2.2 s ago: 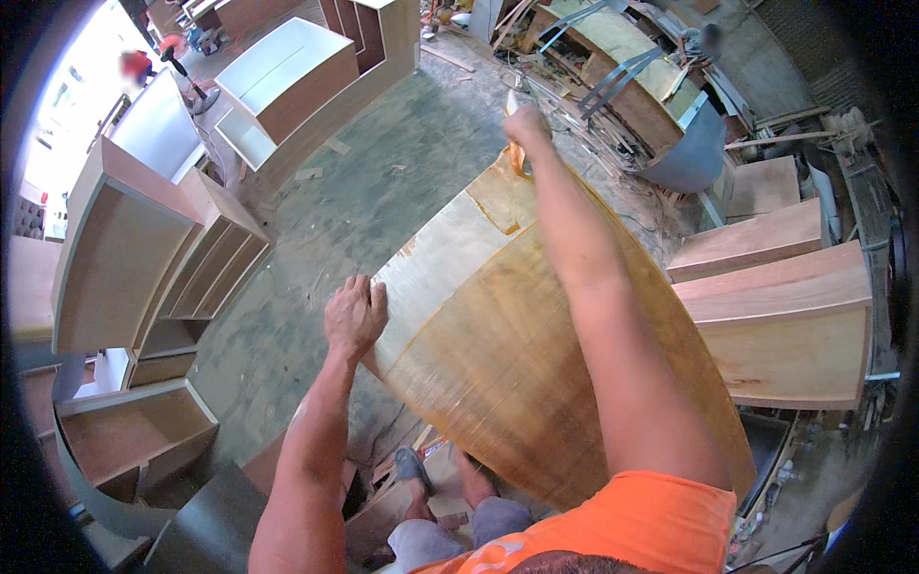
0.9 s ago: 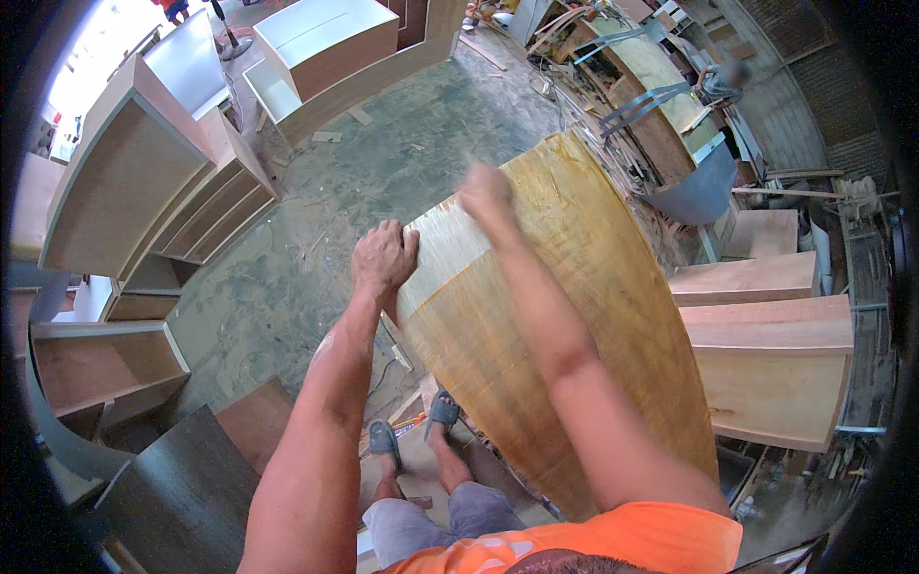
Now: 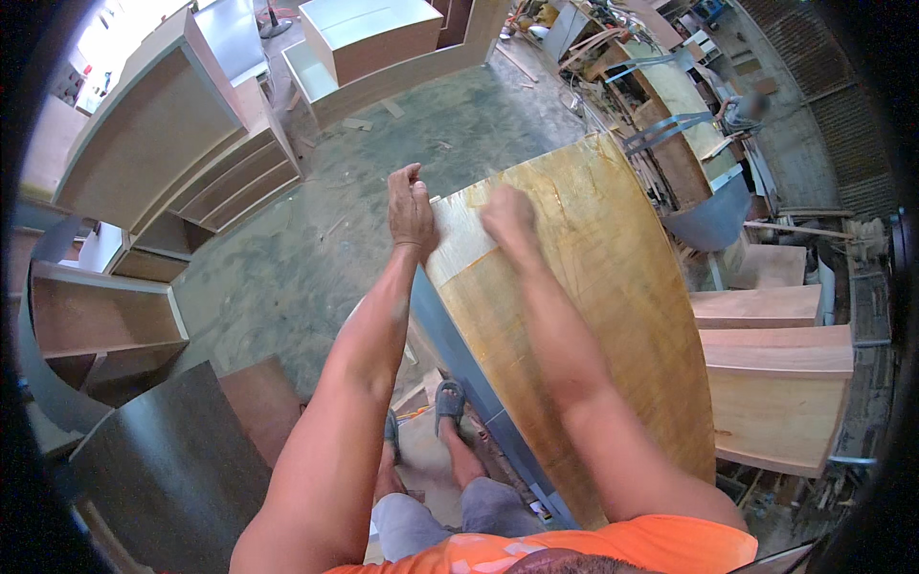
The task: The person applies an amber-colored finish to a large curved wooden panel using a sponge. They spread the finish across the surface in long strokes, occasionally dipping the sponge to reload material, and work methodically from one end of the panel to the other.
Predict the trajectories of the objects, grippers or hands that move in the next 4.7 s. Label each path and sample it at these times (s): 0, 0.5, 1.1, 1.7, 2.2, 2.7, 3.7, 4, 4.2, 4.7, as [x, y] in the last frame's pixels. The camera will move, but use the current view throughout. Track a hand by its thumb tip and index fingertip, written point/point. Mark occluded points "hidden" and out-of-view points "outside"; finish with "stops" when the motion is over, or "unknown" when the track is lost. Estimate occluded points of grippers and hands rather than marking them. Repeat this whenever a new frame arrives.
white flat glue spreader: [495, 188] [486, 226] [367, 227] [404, 261] [499, 361] [498, 298] [492, 177] [609, 152] [524, 160] [442, 315]
left hand: [418, 184]/[416, 168] [448, 363]/[461, 361] [483, 381]/[495, 377] [499, 396]/[512, 394] [472, 384]/[485, 382] [374, 187]/[368, 188] unknown
right hand: [490, 209]/[495, 209] [501, 241]/[509, 243] [378, 247]/[385, 242] [422, 287]/[431, 282] [530, 362]/[530, 357] [687, 345]/[687, 347] [525, 186]/[524, 183] [610, 164]/[616, 164] [540, 175]/[545, 171] [472, 323]/[477, 317]

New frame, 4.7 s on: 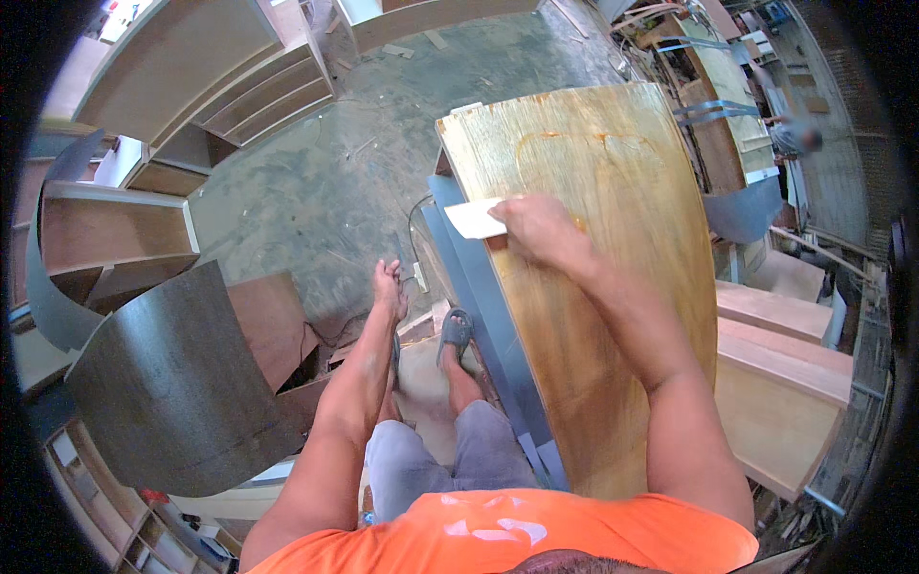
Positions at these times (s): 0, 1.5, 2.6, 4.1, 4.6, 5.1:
white flat glue spreader: [475, 218] [685, 250] [608, 183] [607, 344] [577, 379] [543, 281]
left hand: [382, 257]/[400, 255] [462, 264]/[470, 261] [373, 499]/[373, 492] [321, 480]/[321, 472] [301, 479]/[302, 470] [290, 482]/[290, 472]
right hand: [505, 231]/[511, 226] [685, 252]/[683, 243] [582, 190]/[584, 189] [597, 354]/[600, 349] [590, 392]/[583, 376] [560, 312]/[556, 302]

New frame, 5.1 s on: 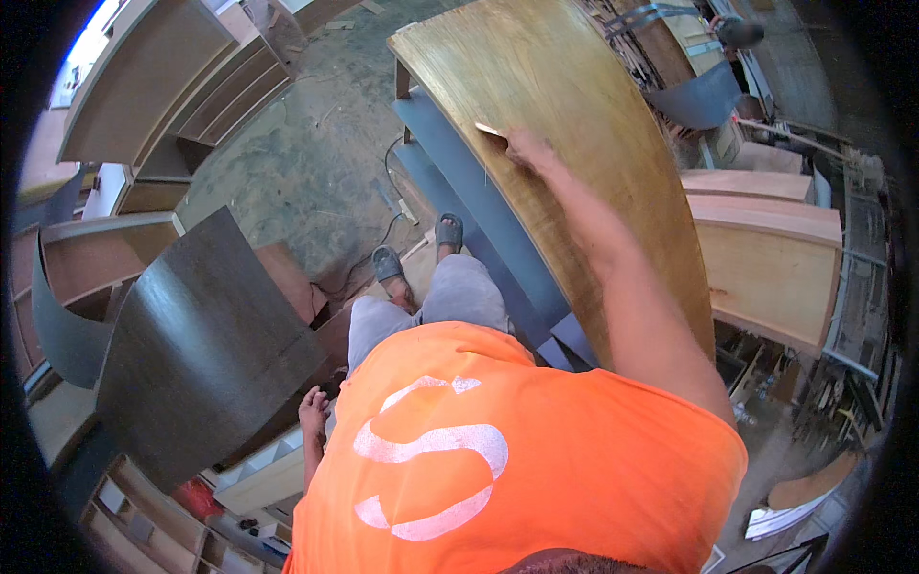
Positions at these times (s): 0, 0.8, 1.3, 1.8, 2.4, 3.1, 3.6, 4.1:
white flat glue spreader: [492, 132] [563, 214] [581, 261] [607, 260] [578, 142] [608, 234] [614, 318] [546, 256]
left hand: [322, 394]/[320, 387] [283, 363]/[283, 356] [300, 335]/[301, 330] [314, 331]/[313, 325] [343, 387]/[340, 381] [359, 387]/[357, 380] [335, 394]/[331, 388] [346, 413]/[342, 406]
right hand: [514, 151]/[510, 148] [570, 236]/[566, 225] [584, 275]/[580, 266] [615, 272]/[614, 275] [579, 164]/[576, 162] [604, 252]/[604, 251] [611, 325]/[611, 320] [565, 264]/[563, 259]

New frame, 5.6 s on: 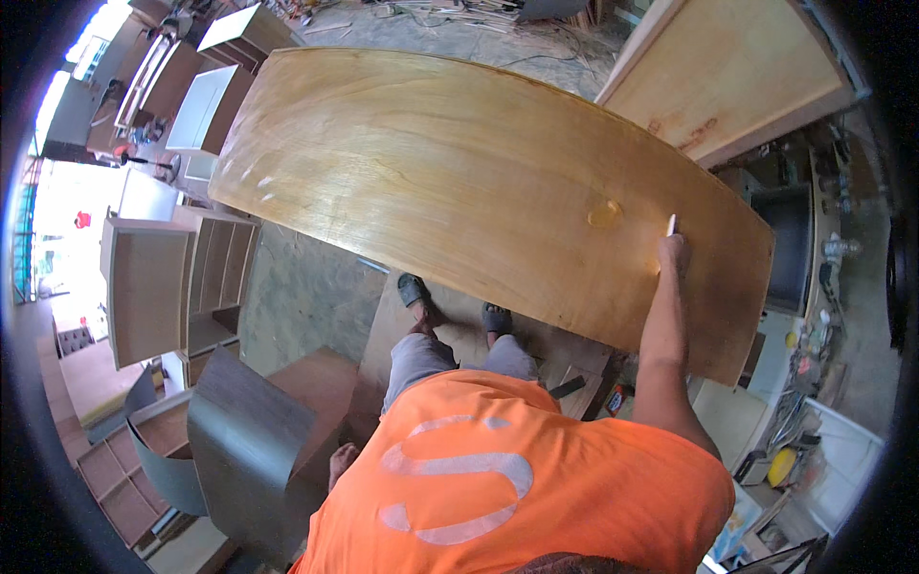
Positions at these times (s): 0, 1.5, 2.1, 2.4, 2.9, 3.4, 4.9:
white flat glue spreader: [671, 230] [640, 243] [434, 188] [570, 239] [586, 262] [382, 209] [476, 256]
left hand: [356, 442]/[359, 438] [426, 427]/[428, 423] [382, 411]/[384, 407] [411, 426]/[411, 422] [412, 422]/[414, 416] [393, 436]/[395, 432] [397, 447]/[396, 442]
right hand: [664, 234]/[669, 238] [645, 256]/[642, 249] [462, 189]/[460, 187] [591, 242]/[576, 240] [581, 271]/[582, 268] [404, 207]/[404, 205] [491, 261]/[479, 256]

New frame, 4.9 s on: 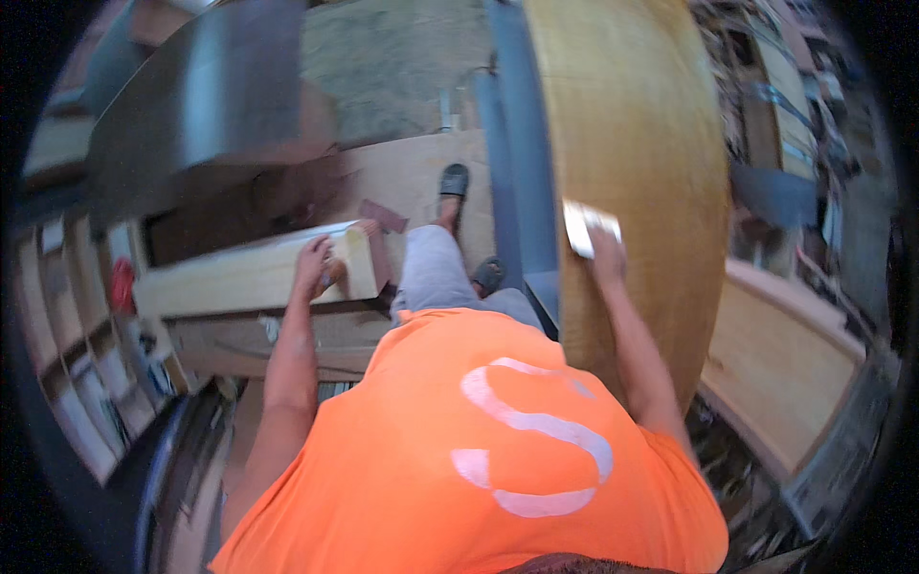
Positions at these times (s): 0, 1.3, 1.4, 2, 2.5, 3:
white flat glue spreader: [589, 228] [322, 266] [320, 274] [332, 276] stops
left hand: [329, 245]/[331, 238] [328, 289]/[339, 285] [326, 300]/[333, 295] [334, 298]/[338, 293] [325, 289]/[336, 298] [328, 285]/[343, 283]
right hand: [591, 244]/[590, 230] [349, 254]/[326, 256] [361, 236]/[341, 232] [500, 149]/[500, 138] [512, 195]/[515, 184] [524, 209]/[526, 196]

